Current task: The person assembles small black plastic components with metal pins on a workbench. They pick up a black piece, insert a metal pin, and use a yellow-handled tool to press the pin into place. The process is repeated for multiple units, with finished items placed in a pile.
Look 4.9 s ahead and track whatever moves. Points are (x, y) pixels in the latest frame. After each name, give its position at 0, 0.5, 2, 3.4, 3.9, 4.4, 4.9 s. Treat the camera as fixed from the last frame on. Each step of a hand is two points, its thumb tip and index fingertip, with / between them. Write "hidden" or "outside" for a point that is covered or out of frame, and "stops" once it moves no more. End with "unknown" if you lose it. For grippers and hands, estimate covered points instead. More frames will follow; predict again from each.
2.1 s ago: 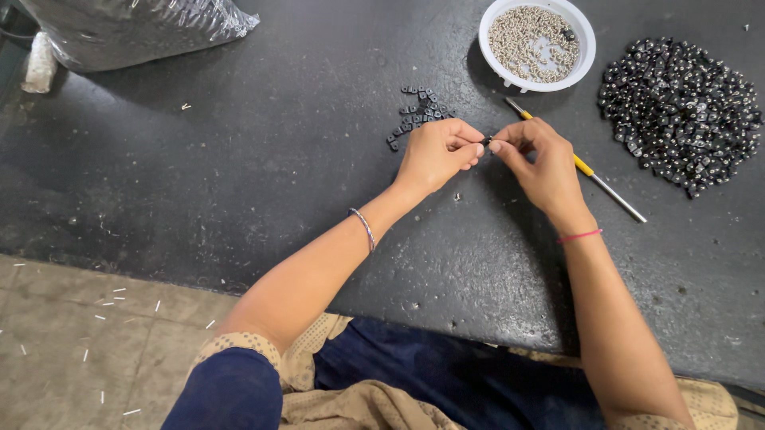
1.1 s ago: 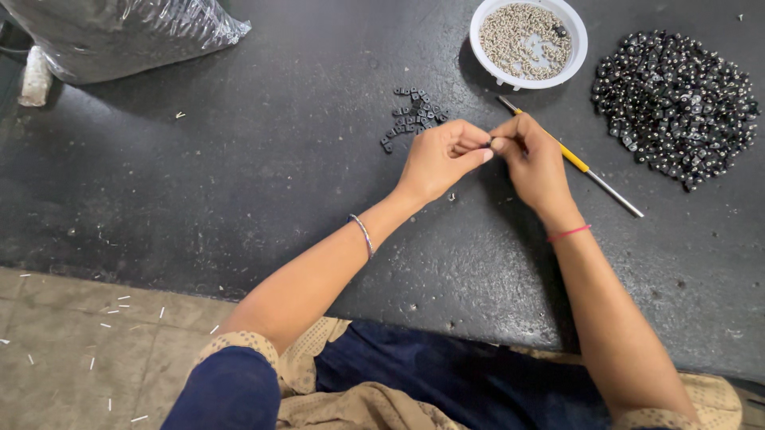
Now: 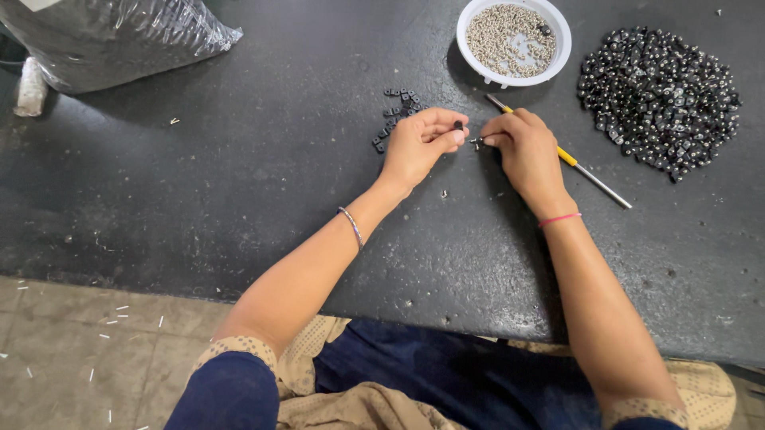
small black plastic piece: (459, 125) (465, 131) (466, 143) hidden hidden hidden hidden
left hand: (460, 133)/(464, 120) (463, 139)/(458, 133) (463, 148)/(457, 144) (368, 84)/(369, 76) (375, 94)/(369, 89) (435, 135)/(441, 124) (440, 137)/(441, 128)
right hand: (493, 136)/(492, 129) (480, 132)/(482, 127) (470, 142)/(470, 136) (555, 105)/(548, 101) (472, 142)/(469, 130) (475, 137)/(473, 133) (475, 124)/(472, 119)

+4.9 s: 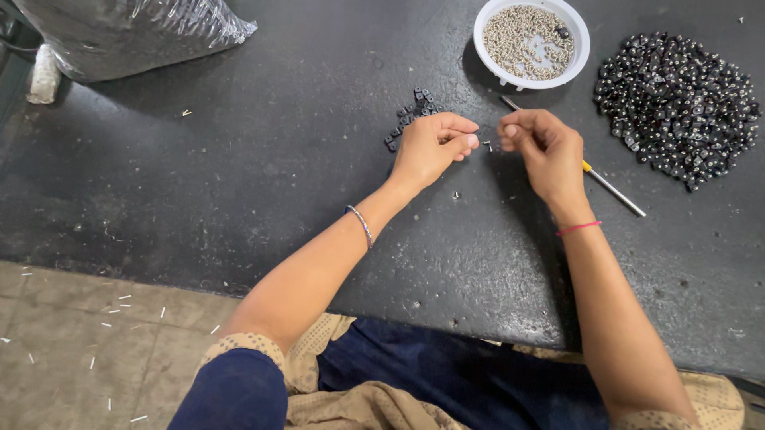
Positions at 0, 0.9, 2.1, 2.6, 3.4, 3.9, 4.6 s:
small black plastic piece: (476, 134) (489, 137) (472, 118) (468, 117) (457, 114) (470, 131) (484, 133)
left hand: (473, 139)/(473, 130) (486, 145)/(483, 140) (470, 123)/(471, 117) (466, 121)/(473, 119) (460, 117)/(462, 116) (468, 134)/(476, 127) (476, 139)/(474, 134)
right hand: (510, 127)/(507, 121) (495, 140)/(499, 133) (495, 148)/(493, 135) (508, 140)/(511, 132) (503, 139)/(508, 132) (497, 136)/(507, 131) (490, 139)/(500, 132)

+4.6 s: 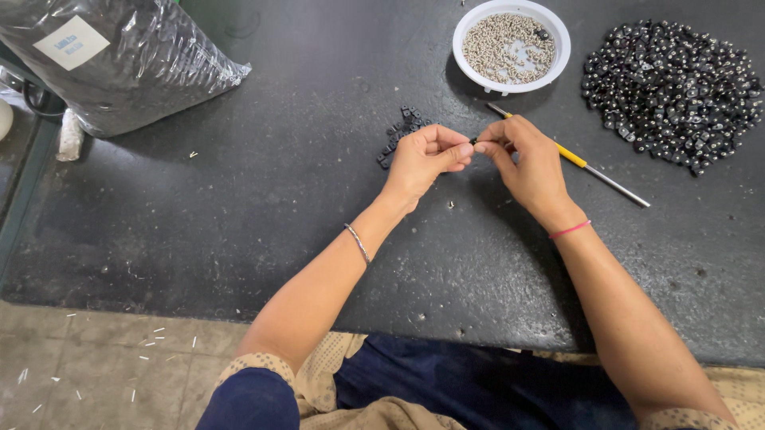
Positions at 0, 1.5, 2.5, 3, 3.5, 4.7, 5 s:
yellow-handled metal tool: (568, 155) (568, 155) (564, 159) (538, 152) stops
small black plastic piece: (473, 141) (472, 151) (447, 134) (437, 124) (435, 126) (435, 133) (436, 134)
left hand: (467, 148)/(465, 143) (470, 159)/(465, 156) (441, 133)/(442, 127) (432, 128)/(437, 118) (434, 129)/(439, 120) (436, 139)/(440, 127) (437, 140)/(441, 127)
right hand: (480, 147)/(489, 139) (486, 150)/(479, 148) (526, 138)/(534, 136) (490, 142)/(493, 129) (484, 146)/(487, 133) (486, 146)/(497, 142) (494, 140)/(494, 141)

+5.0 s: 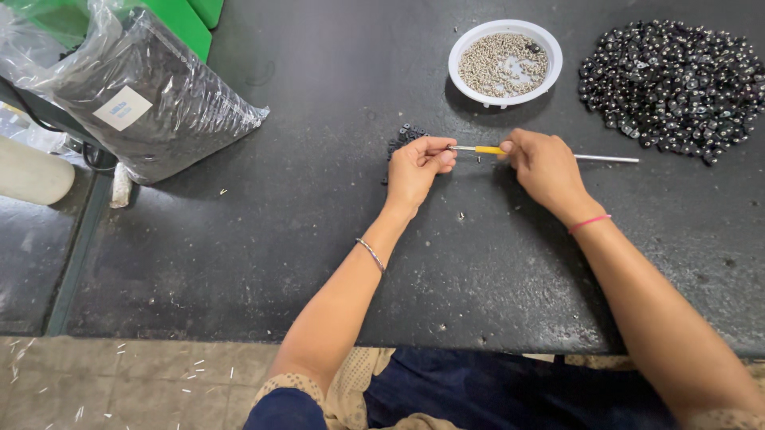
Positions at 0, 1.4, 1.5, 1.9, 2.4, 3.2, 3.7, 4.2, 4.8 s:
yellow-handled metal tool: (545, 154) (541, 150) (541, 151) (543, 149) (542, 148) (561, 154) (559, 146) stops
small black plastic piece: (448, 148) (446, 145) (446, 145) (447, 144) (446, 144) (440, 140) (439, 138) (470, 149) hidden
left hand: (449, 153)/(452, 141) (447, 150)/(450, 138) (447, 150)/(450, 138) (448, 149)/(451, 138) (447, 149)/(450, 138) (435, 140)/(446, 132) (438, 139)/(447, 133) (466, 154)/(469, 145) (474, 150)/(464, 129)
right hand: (506, 148)/(506, 149) (499, 146)/(503, 148) (497, 148)/(502, 144) (505, 145)/(505, 142) (505, 144)/(503, 141) (519, 136)/(521, 121) (502, 141)/(503, 128) (475, 149)/(472, 140) (487, 142)/(488, 143)

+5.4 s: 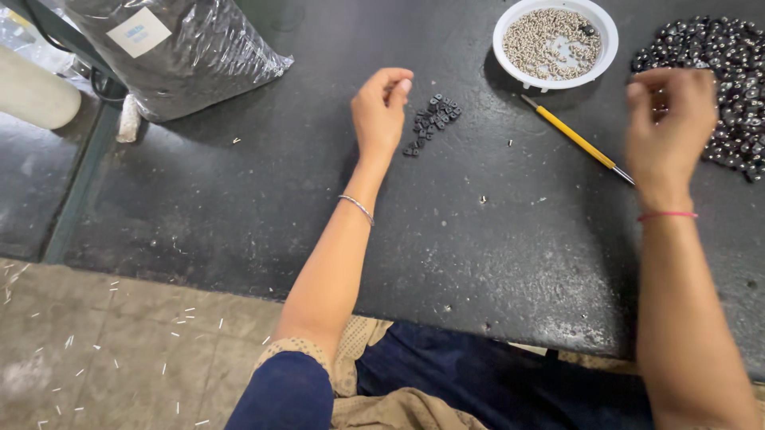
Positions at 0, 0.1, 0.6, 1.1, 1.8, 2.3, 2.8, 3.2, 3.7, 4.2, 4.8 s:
yellow-handled metal tool: (594, 152) (594, 152) (594, 152) (594, 152) (594, 152) (594, 152) (594, 152) (594, 152) (594, 152) (596, 148) (615, 151)
small black plastic piece: hidden hidden hidden hidden (487, 132) (493, 129) (500, 131) (504, 137) (507, 140) (482, 122) (441, 102)
left hand: (406, 78)/(408, 73) (420, 88)/(421, 83) (417, 94)/(420, 89) (427, 109)/(422, 108) (490, 138)/(480, 126) (488, 136)/(487, 125) (496, 138)/(491, 133) (499, 143)/(496, 137) (502, 144)/(500, 137) (482, 125)/(475, 123) (446, 102)/(437, 102)
right hand: (644, 95)/(645, 92) (608, 103)/(607, 102) (557, 120)/(557, 114) (542, 131)/(541, 122) (511, 144)/(514, 136) (513, 131)/(517, 126) (507, 135)/(513, 128) (511, 138)/(513, 127) (514, 137)/(514, 133) (568, 130)/(576, 121) (580, 95)/(586, 90)

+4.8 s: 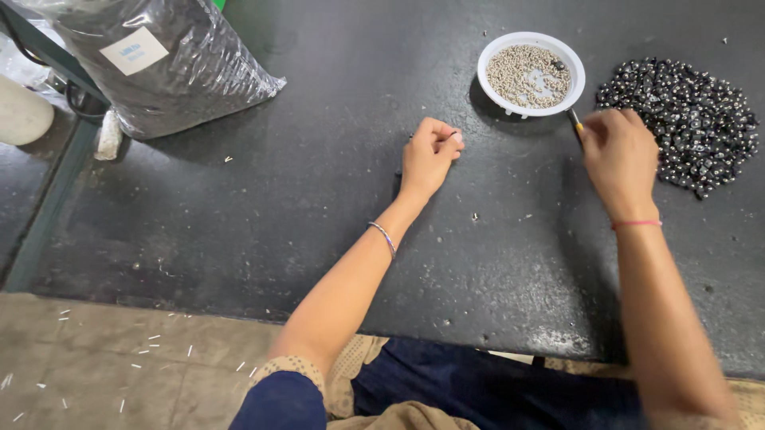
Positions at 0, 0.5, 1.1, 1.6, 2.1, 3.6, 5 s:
small black plastic piece: (455, 133) (449, 126) (447, 135) (477, 147) (496, 150) (513, 159) (516, 163)
pinch of small metal pins: hidden hidden (498, 78) (502, 158) (525, 160) (525, 160) hidden
left hand: (460, 133)/(452, 133) (453, 123)/(446, 121) (452, 134)/(445, 131) (475, 148)/(475, 144) (490, 155)/(493, 146) (508, 164)/(510, 156) (508, 169)/(508, 163)
right hand: (579, 131)/(584, 127) (446, 73)/(439, 50) (478, 75)/(478, 60) (510, 161)/(503, 150) (557, 154)/(555, 141) (543, 167)/(548, 160) (524, 166)/(526, 158)

